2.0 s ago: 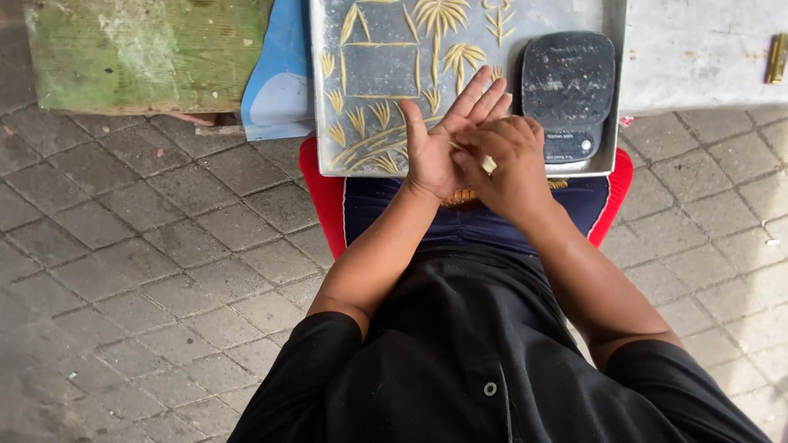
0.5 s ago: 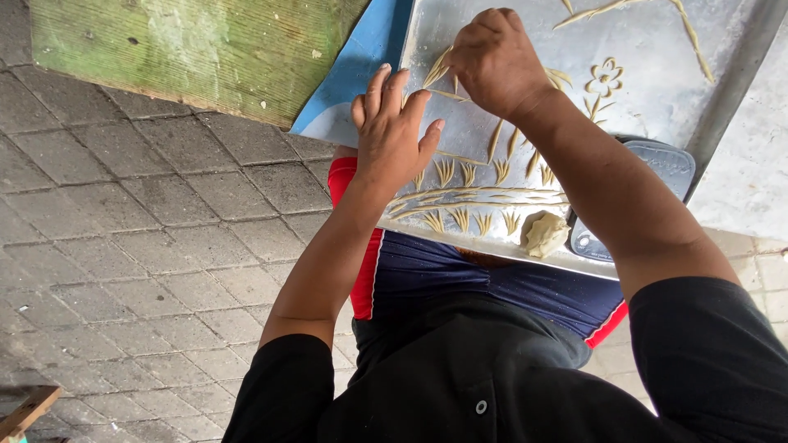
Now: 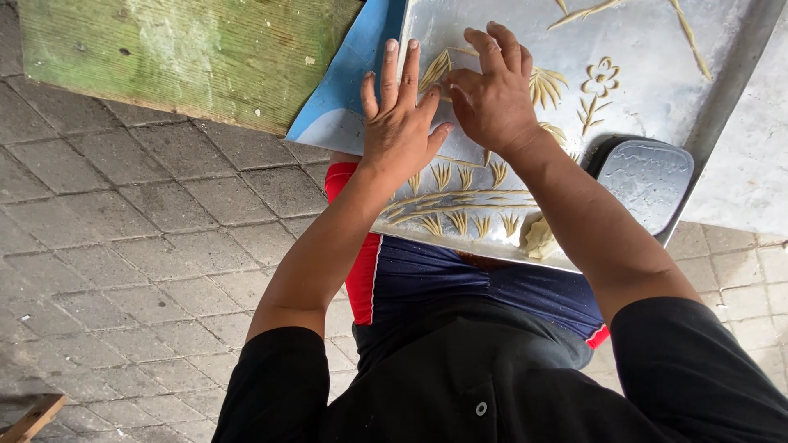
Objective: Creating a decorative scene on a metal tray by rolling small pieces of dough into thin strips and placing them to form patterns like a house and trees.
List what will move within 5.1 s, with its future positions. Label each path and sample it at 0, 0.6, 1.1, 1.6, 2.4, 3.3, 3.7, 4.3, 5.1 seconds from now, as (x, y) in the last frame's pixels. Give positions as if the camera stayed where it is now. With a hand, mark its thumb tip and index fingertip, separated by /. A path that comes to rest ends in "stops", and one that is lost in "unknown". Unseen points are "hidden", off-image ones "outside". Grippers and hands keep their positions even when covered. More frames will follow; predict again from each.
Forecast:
left hand: (449, 125)/(436, 95) (450, 122)/(438, 89) (450, 123)/(439, 86) (450, 124)/(436, 89) (449, 123)/(431, 95) (411, 150)/(400, 152) (518, 245)/(516, 228) (544, 241)/(543, 214) (513, 276)/(515, 253)
right hand: (451, 85)/(448, 81) (445, 83)/(445, 78) (444, 87)/(446, 76) (450, 80)/(450, 71) (448, 71)/(451, 62) (591, 95)/(586, 88) (563, 230)/(563, 222) (561, 219)/(562, 219) (617, 204)/(619, 196)

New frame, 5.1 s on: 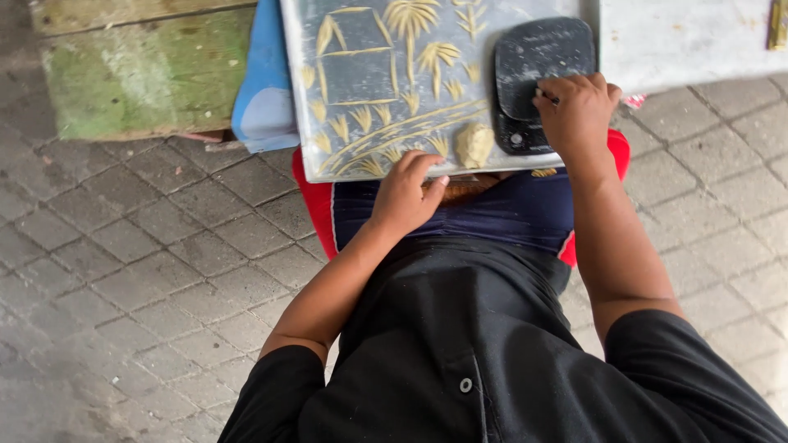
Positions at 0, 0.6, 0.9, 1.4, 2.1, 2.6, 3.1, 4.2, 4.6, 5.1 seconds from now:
thin dough strip: (539, 92) hidden hidden hidden hidden (449, 160) (407, 145) (326, 38) stops
left hand: (444, 178)/(442, 159) (420, 116)/(487, 98) (454, 104)/(527, 91) (455, 126)/(465, 75) (446, 157)/(477, 85) (382, 110)/(477, 75) (344, 114)/(414, 62) (337, 83)/(316, 58) (340, 83)/(321, 56) (343, 84)/(325, 53)
right hand: (543, 93)/(542, 85) (433, 174)/(440, 166) (482, 125)/(523, 46) (472, 136)/(524, 92) (490, 96)/(572, 58) (549, 103)/(537, 30) (420, 156)/(422, 141) (329, 40)/(334, 35) stops

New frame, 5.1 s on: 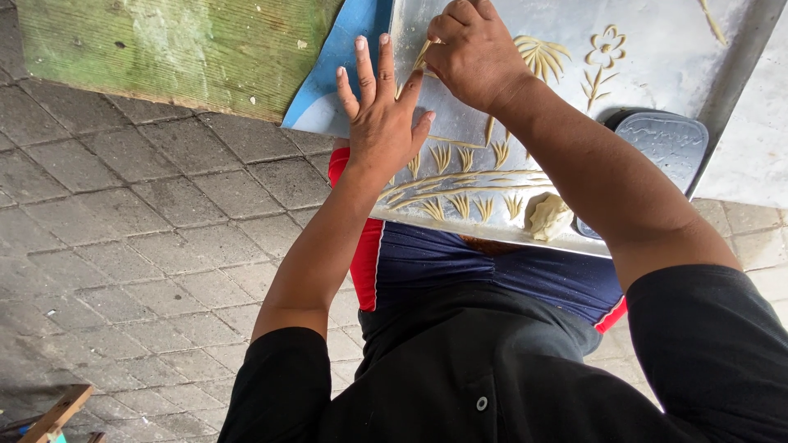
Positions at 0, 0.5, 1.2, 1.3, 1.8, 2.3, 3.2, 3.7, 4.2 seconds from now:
lump of pale dough: (548, 217) (548, 217) (548, 217) (548, 217) (548, 217) (548, 217) (557, 226) (562, 226) (573, 240)
left hand: (430, 115)/(422, 75) (430, 113)/(420, 77) (429, 114)/(419, 78) (430, 115)/(419, 78) (429, 114)/(418, 80) (428, 112)/(413, 82) (540, 237)/(553, 200) (546, 228)/(554, 197) (538, 238)/(544, 206)
right hand: (424, 57)/(435, 59) (449, 34)/(450, 46) (440, 69)/(442, 59) (439, 68)/(442, 59) (439, 67)/(442, 56) (440, 59)/(441, 57) (562, 211)/(566, 201) (560, 207)/(563, 204) (632, 185)/(626, 182)

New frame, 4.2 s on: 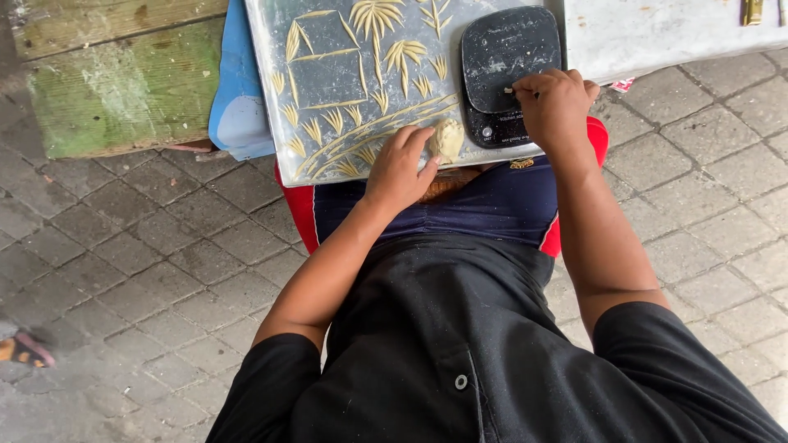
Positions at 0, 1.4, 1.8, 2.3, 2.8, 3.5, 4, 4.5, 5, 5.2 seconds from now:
short thin dough strip: (508, 90) hidden hidden (419, 162) (410, 157) (398, 151) (424, 146) (452, 158) (503, 134) (509, 139)
lump of pale dough: (447, 140) (396, 154) (396, 154) (396, 154) (396, 154) (396, 154) (396, 154) (396, 154) (449, 135) (453, 135)
left hand: (437, 159)/(431, 129) (408, 146)/(451, 78) (390, 131)/(422, 81) (350, 110)/(434, 80) (381, 135)/(417, 77) (342, 114)/(414, 77) (409, 133)/(430, 128) (447, 157)/(450, 154) (436, 141)/(438, 140) (443, 143)/(441, 141)
right hand: (520, 89)/(515, 89) (439, 93)/(504, 51) (443, 97)/(501, 51) (475, 103)/(471, 37) (458, 69)/(488, 15) (411, 155)/(408, 147) (430, 147)/(445, 160) (448, 159)/(452, 157) (503, 135)/(503, 136) (510, 140)/(511, 140)

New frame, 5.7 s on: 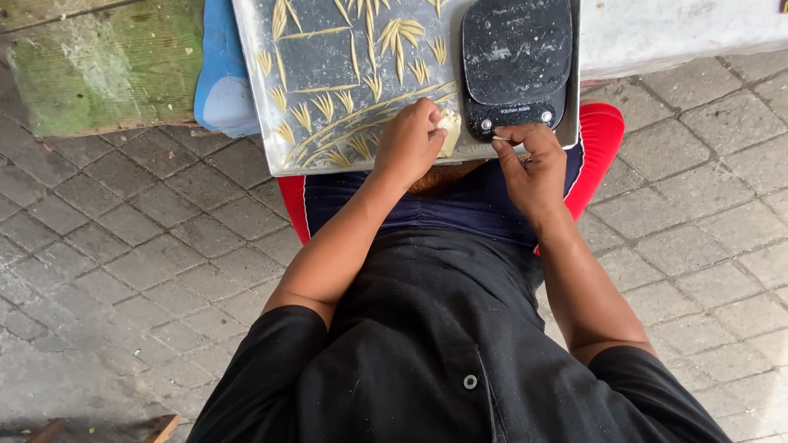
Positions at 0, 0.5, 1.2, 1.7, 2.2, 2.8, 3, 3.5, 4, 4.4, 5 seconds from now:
short thin dough strip: (499, 138) (470, 138) (388, 155) (390, 158) (391, 160) (383, 150) (373, 147) (323, 67) hidden hidden hidden
left hand: (443, 132)/(436, 121) (433, 135)/(435, 125) (312, 110)/(412, 66) (322, 117)/(394, 75) (313, 116)/(412, 74) (310, 110)/(395, 72) (308, 113)/(383, 67) (258, 93)/(289, 57) (297, 57)/(269, 30) (307, 49)/(281, 16) (301, 40)/(279, 11)
right hand: (496, 138)/(500, 132) (464, 140)/(469, 132) (382, 159)/(391, 119) (369, 229)/(376, 147) (417, 162)/(418, 104) (416, 103)/(412, 36) (383, 132)/(376, 123) (328, 76)/(321, 68) outside outside outside

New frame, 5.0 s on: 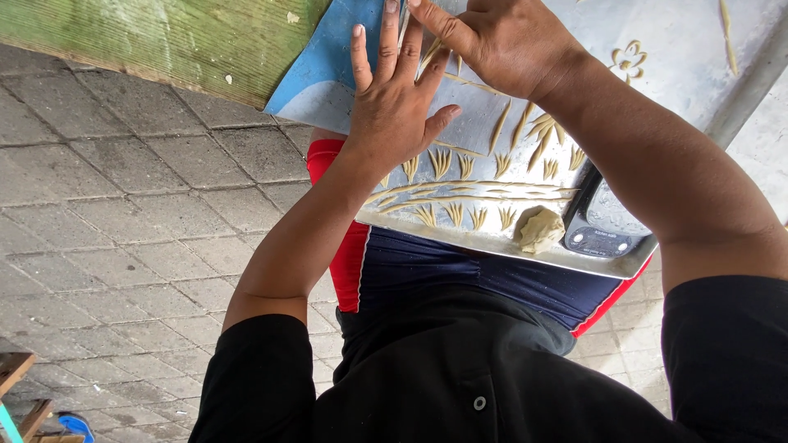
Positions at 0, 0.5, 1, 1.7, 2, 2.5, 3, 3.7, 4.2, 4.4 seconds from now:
left hand: (464, 102)/(445, 46) (457, 103)/(443, 55) (447, 95)/(438, 62) (447, 93)/(440, 59) (448, 93)/(441, 56) (445, 93)/(438, 62) (444, 93)/(439, 60) (451, 97)/(443, 39) stops
right hand: (453, 24)/outside (480, 38)/(476, 31) (457, 47)/(463, 43) (456, 42)/(463, 37) (456, 43)/(462, 37) (462, 45)/(463, 38) (456, 46)/(459, 40) (474, 60)/(470, 34) (466, 67)/(466, 34) (464, 69)/(465, 34)

